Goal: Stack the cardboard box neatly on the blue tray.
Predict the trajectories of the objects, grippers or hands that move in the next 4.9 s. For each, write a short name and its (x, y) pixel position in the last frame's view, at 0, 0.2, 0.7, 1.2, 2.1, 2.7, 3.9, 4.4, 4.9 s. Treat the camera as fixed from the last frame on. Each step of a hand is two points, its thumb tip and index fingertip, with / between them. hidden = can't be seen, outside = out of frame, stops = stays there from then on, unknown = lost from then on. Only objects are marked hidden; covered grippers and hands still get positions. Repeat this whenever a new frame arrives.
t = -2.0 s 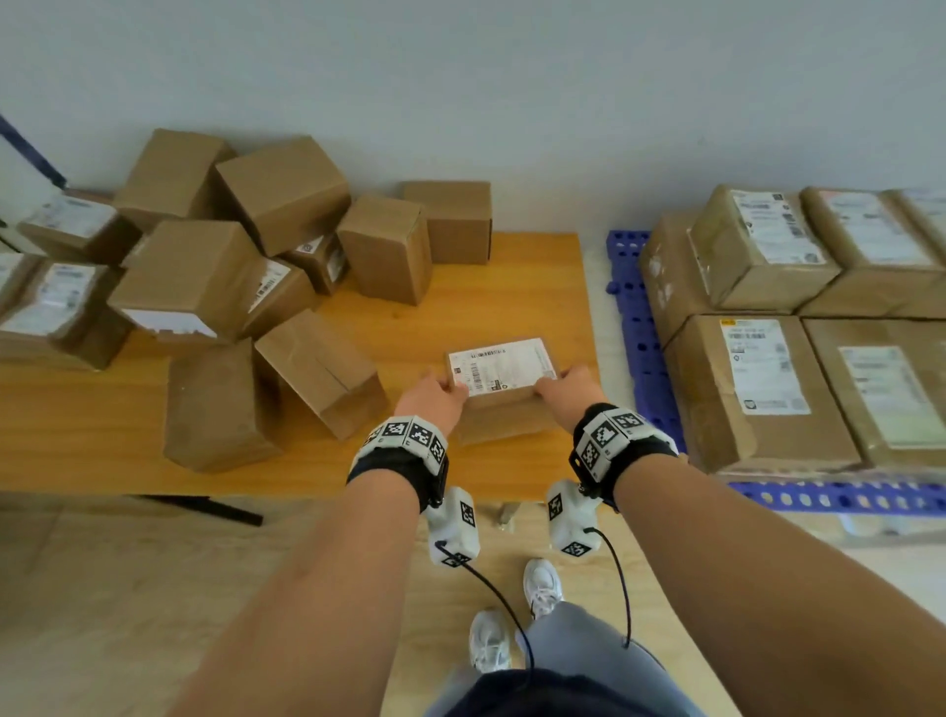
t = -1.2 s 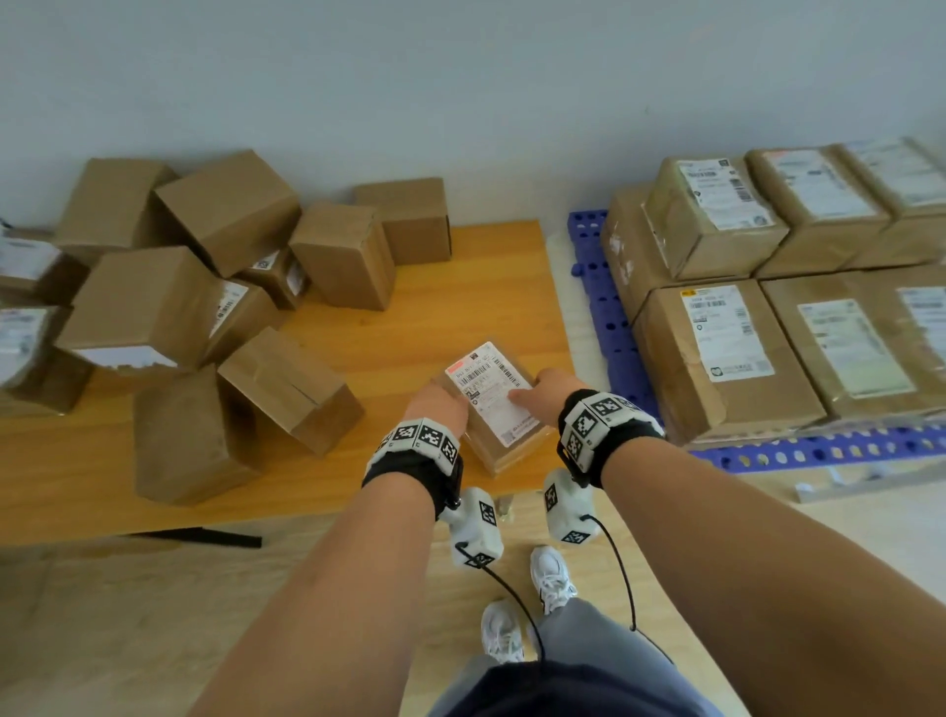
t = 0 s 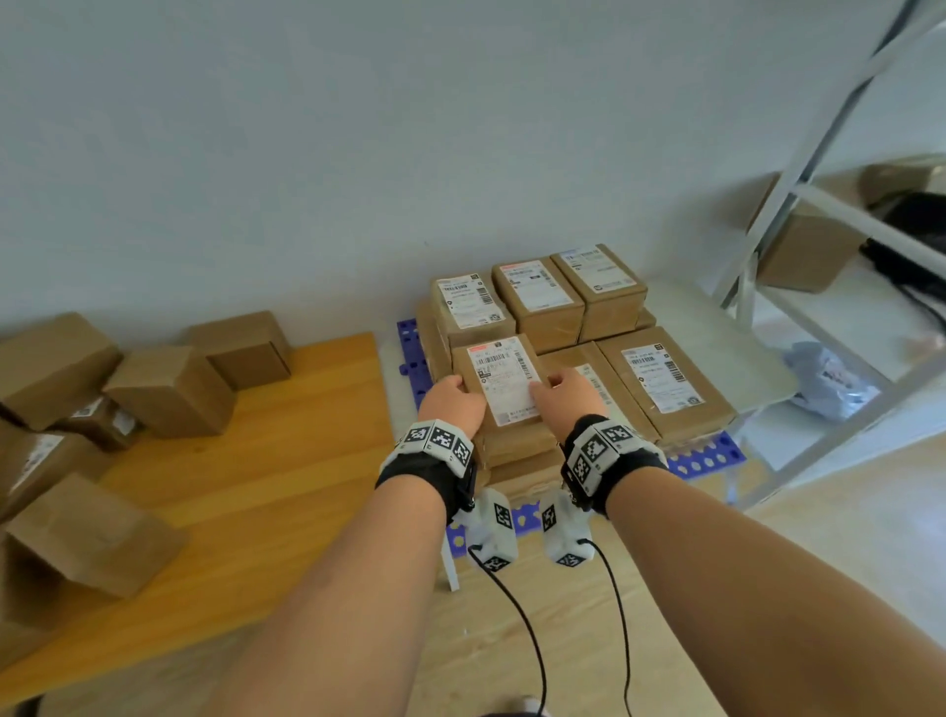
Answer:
small cardboard box with shipping label: (96, 535) (96, 535) (96, 535) (96, 535) (96, 535) (173, 486) (234, 449) (300, 337) (485, 270)
left hand: (482, 392)/(486, 389) (479, 381)/(482, 379) (480, 378)/(473, 371) (384, 383)/(377, 363) (21, 577)/(21, 566) (107, 519)/(115, 498) (169, 487)/(184, 490) (224, 375)/(235, 368) (439, 309)/(435, 304)
right hand: (536, 382)/(544, 378) (533, 375)/(543, 365) (529, 369)/(540, 354) (468, 346)/(472, 317) (123, 510)/(154, 472) (196, 476)/(187, 472) (216, 462)/(260, 448) (283, 360)/(336, 354) (497, 285)/(532, 289)

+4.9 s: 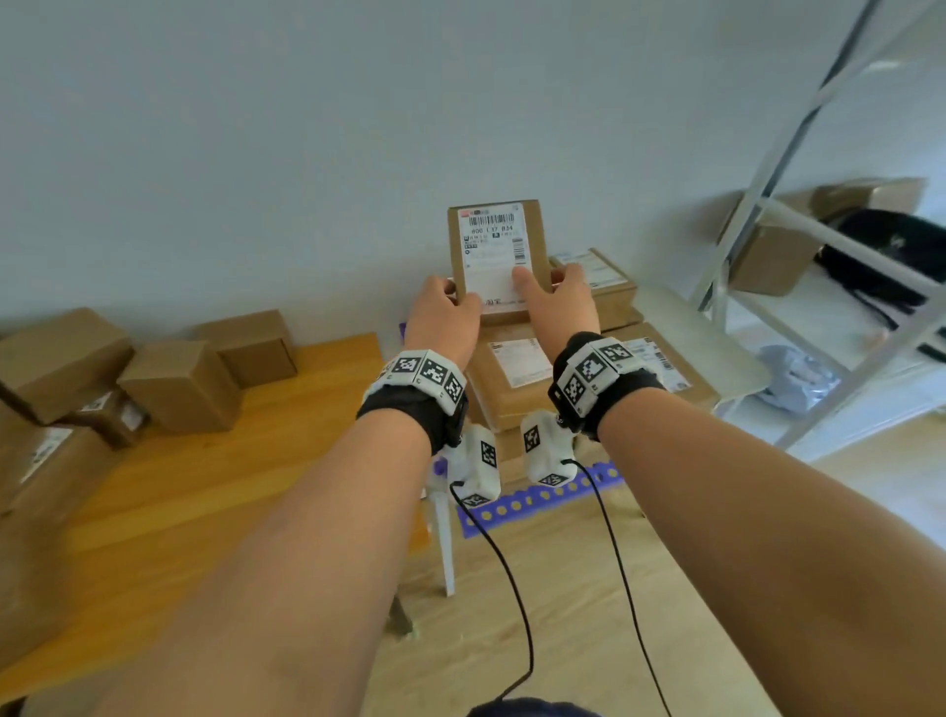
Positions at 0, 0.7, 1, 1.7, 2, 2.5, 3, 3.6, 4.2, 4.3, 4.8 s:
small cardboard box with shipping label: (500, 262) (594, 331) (587, 346) (582, 344) stops
small taped cardboard box with shipping label: (33, 584) (33, 584) (33, 584) (33, 584) (33, 584) (33, 584) (33, 584) (33, 584) (55, 578) (72, 566) (159, 493)
left hand: (467, 290)/(462, 286) (587, 341)/(570, 351) (581, 360)/(564, 361) (576, 360)/(559, 352) (564, 358)/(550, 346) (413, 386)/(403, 368) (35, 601)/(35, 568) outside outside outside (65, 526)/(39, 486)
right hand: (518, 269)/(546, 276) (625, 331)/(638, 328) (610, 351)/(621, 347) (602, 350)/(614, 343) (601, 341)/(612, 325) (481, 356)/(483, 328) (189, 507)/(208, 463) outside/(26, 525) (48, 588)/(56, 580) (64, 579)/(70, 568) (101, 465)/(134, 484)

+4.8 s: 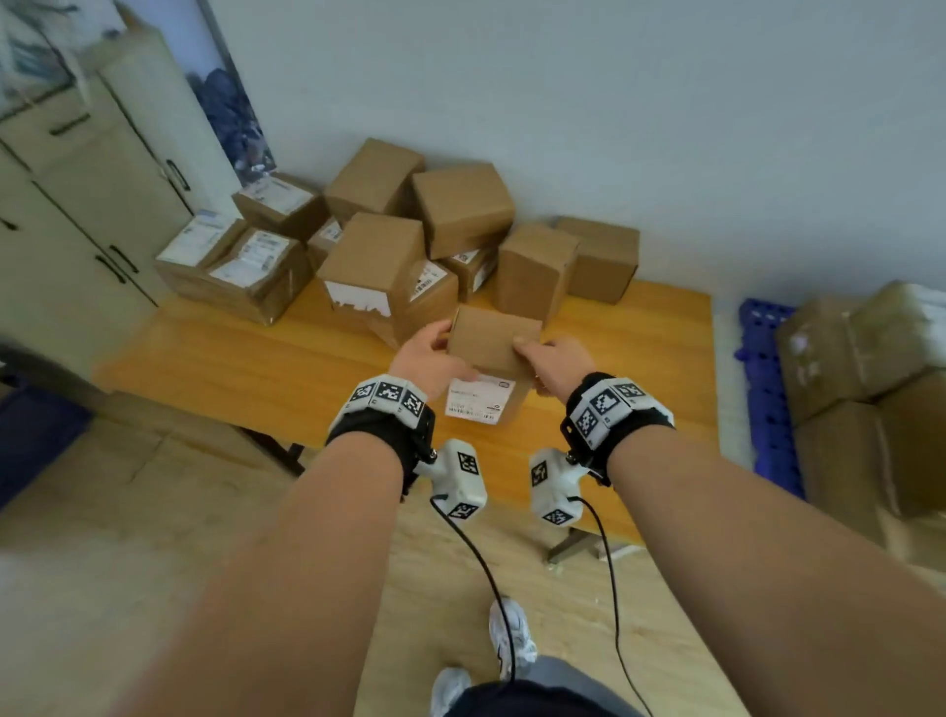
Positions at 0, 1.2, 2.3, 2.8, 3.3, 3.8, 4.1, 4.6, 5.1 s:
small taped cardboard box with shipping label: (489, 362) (531, 438) (734, 396) outside outside outside outside outside outside
left hand: (478, 377)/(457, 326) (505, 390)/(532, 357) (713, 397)/(689, 397) outside outside outside outside outside outside
right hand: (512, 335)/(521, 363) (531, 409)/(569, 408) (773, 411)/(770, 434) outside outside outside outside outside outside

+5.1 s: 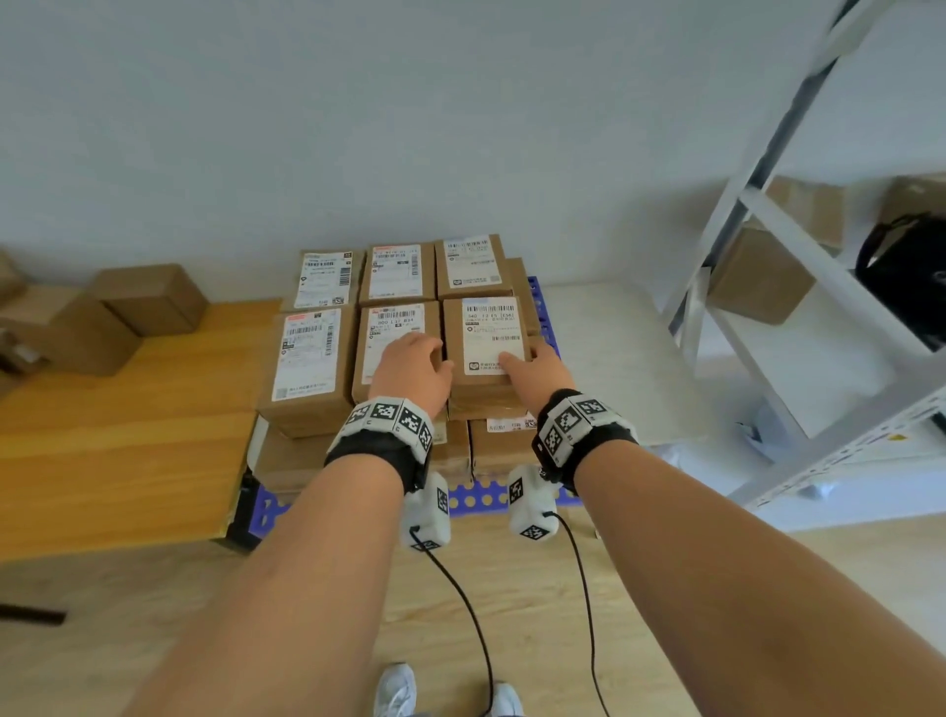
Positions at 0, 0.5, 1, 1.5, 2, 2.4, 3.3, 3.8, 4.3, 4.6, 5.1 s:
small cardboard box with shipping label: (71, 330) (71, 330) (71, 330) (71, 330) (71, 330) (71, 330) (71, 330) (71, 330) (78, 336) (103, 368) (127, 404)
left hand: (447, 352)/(436, 334) (381, 360)/(340, 336) (382, 362)/(349, 338) (354, 356)/(324, 328) (96, 425)/(78, 385) outside outside outside (15, 325)/(16, 317) (8, 362)/(32, 363) (54, 406)/(63, 414)
right hand: (502, 353)/(517, 349) (490, 355)/(517, 345) (489, 359)/(520, 346) (438, 334)/(467, 301) (179, 391)/(222, 352) outside/(36, 403) outside/(46, 331) (44, 307)/(88, 300) (51, 289)/(92, 304) (76, 321)/(112, 343) (87, 389)/(120, 386)

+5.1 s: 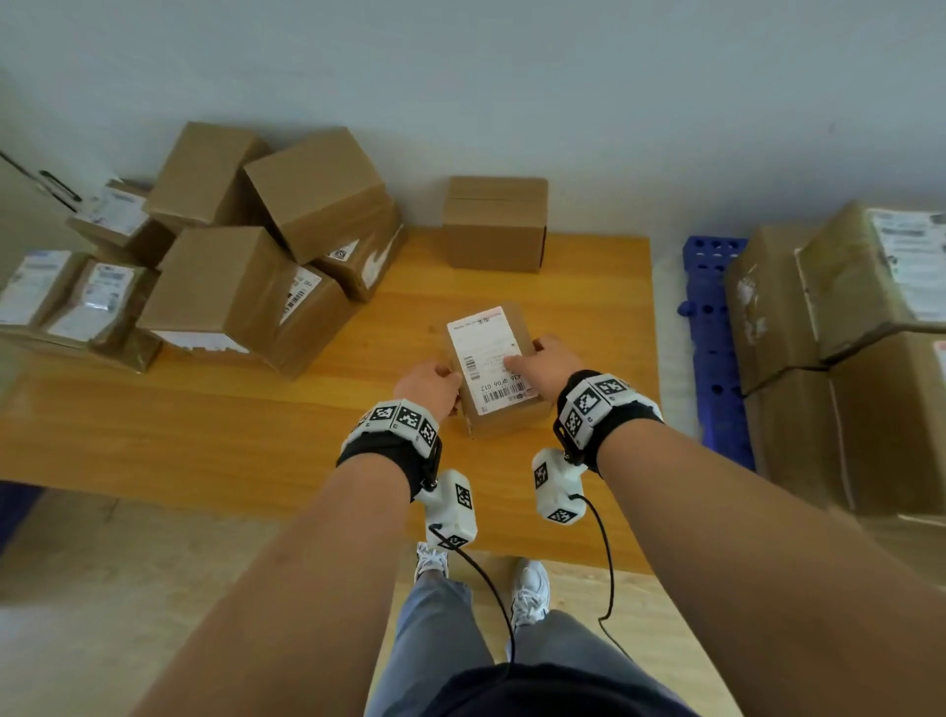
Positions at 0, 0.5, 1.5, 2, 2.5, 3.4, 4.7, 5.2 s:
small cardboard box with shipping label: (495, 367) (502, 401) (602, 334) (894, 188) outside outside outside outside
left hand: (458, 373)/(454, 379) (466, 376)/(452, 344) (565, 358)/(544, 356) (881, 212)/(809, 225) outside outside (432, 249)/(439, 224) (442, 227)/(441, 228)
right hand: (502, 360)/(518, 354) (516, 369)/(553, 348) (617, 364)/(642, 364) outside outside outside (563, 245)/(586, 220) (538, 216)/(558, 203)

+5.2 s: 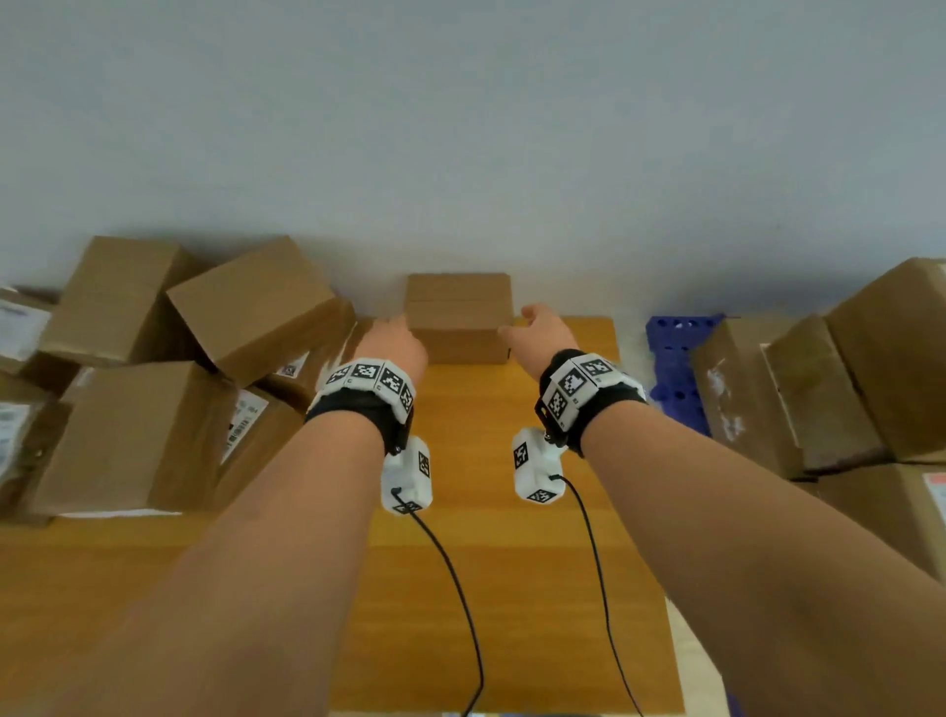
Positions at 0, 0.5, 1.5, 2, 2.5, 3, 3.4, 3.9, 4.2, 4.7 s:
small cardboard box with shipping label: (460, 316) (467, 330) (505, 476) (491, 491) (563, 421) outside outside outside outside outside
left hand: (404, 340)/(403, 337) (419, 333)/(413, 335) (459, 473)/(450, 453) (476, 495)/(457, 511) (534, 461)/(511, 438) outside/(883, 309) outside outside outside outside
right hand: (508, 327)/(525, 305) (525, 345)/(525, 326) (534, 447)/(573, 423) (516, 488)/(542, 494) (592, 464)/(613, 465) outside outside outside outside outside

